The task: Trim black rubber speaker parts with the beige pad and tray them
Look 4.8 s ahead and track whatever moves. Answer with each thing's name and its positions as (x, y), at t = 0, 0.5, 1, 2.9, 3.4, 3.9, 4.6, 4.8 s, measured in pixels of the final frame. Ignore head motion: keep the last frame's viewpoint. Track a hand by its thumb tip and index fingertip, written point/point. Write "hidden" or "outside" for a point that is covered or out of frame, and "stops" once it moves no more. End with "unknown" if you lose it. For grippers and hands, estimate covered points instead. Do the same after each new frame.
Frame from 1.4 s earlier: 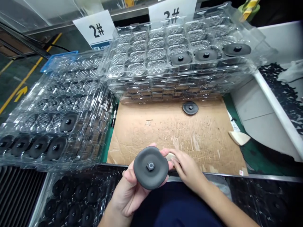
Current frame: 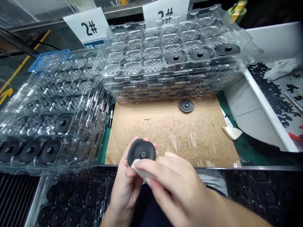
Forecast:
black oval rubber speaker part: (142, 154) (150, 162) (154, 176) (154, 156) (148, 167) (155, 209) (177, 167) (185, 159)
beige wedge-shaped pad: (140, 170) (164, 153) (130, 162) (145, 153) (165, 172) (150, 186) (168, 136) (168, 136)
left hand: (139, 163)/(139, 141) (140, 173)/(145, 144) (148, 165)/(160, 147) (150, 157)/(152, 142) (149, 175)/(147, 148) (154, 198)/(163, 170) (181, 187)/(146, 138) (183, 173)/(165, 141)
right hand: (150, 176)/(134, 163) (169, 165)/(155, 151) (162, 162)/(143, 153) (165, 164)/(151, 149) (173, 182)/(156, 169) (163, 204)/(139, 203) (191, 147)/(183, 142) (202, 151)/(195, 144)

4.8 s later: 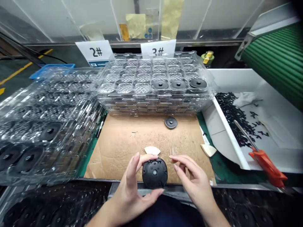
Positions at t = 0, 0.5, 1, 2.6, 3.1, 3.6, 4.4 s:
black oval rubber speaker part: (155, 173) (158, 184) (161, 182) outside hidden hidden hidden
black oval rubber speaker part: (171, 122) (171, 122) (171, 122) (171, 122) (171, 122) (171, 122) (138, 168)
left hand: (155, 188)/(135, 155) (163, 203)/(145, 146) (163, 201)/(148, 147) unknown
right hand: (175, 167)/(169, 159) (166, 191)/(161, 182) (172, 190)/(171, 187) outside outside (216, 174)/(205, 164) (123, 183)/(138, 152)

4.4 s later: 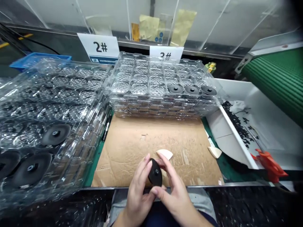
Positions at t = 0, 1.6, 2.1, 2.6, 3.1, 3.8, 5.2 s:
black oval rubber speaker part: (155, 172) (175, 135) (177, 141) (155, 145) (135, 157) (139, 169) (177, 209)
beige wedge-shaped pad: (165, 154) (165, 154) (165, 154) (165, 154) (163, 152) (137, 156) (179, 201)
orange air blow gun: (269, 164) hidden hidden (264, 157) stops
left hand: (154, 184)/(149, 164) (193, 140)/(184, 124) (191, 142)/(183, 130) (156, 145)/(154, 135) (126, 160)/(130, 148) (143, 171)/(144, 157) (183, 182)/(196, 194)

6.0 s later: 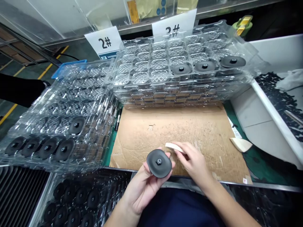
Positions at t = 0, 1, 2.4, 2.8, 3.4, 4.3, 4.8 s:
black oval rubber speaker part: (159, 163) (150, 171) (165, 176) (163, 176) (152, 173) (155, 159) (156, 165)
beige wedge-shaped pad: (174, 148) hidden (180, 158) (154, 175) (139, 158) (174, 150) (161, 179)
left hand: (148, 160)/(159, 152) (148, 170)/(157, 145) (166, 181)/(168, 157) (163, 176)/(168, 158) (145, 169)/(153, 151) (145, 162)/(153, 146) (151, 170)/(153, 147)

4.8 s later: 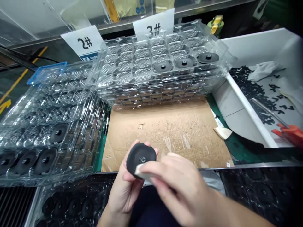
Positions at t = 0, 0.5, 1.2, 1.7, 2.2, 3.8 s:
black oval rubber speaker part: (142, 160) (149, 167) (145, 164) (142, 163) (136, 159) (138, 193)
beige wedge-shaped pad: (143, 172) (166, 136) (139, 163) (169, 145) (128, 154) (162, 138)
left hand: (136, 166)/(139, 143) (134, 170)/(149, 148) unknown
right hand: (156, 174)/(141, 164) (173, 140)/(162, 133) (156, 166)/(138, 160) (171, 148)/(164, 140) (139, 172)/(126, 154) (170, 169)/(164, 159)

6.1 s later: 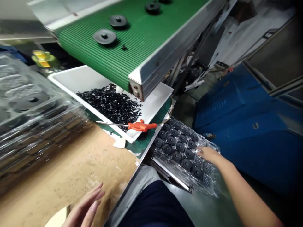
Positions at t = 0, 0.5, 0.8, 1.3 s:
black oval rubber speaker part: (105, 37) (105, 37) (101, 37) outside
right hand: (195, 153)/(195, 150) (113, 61)/(99, 51) (88, 40)/(89, 15) unknown

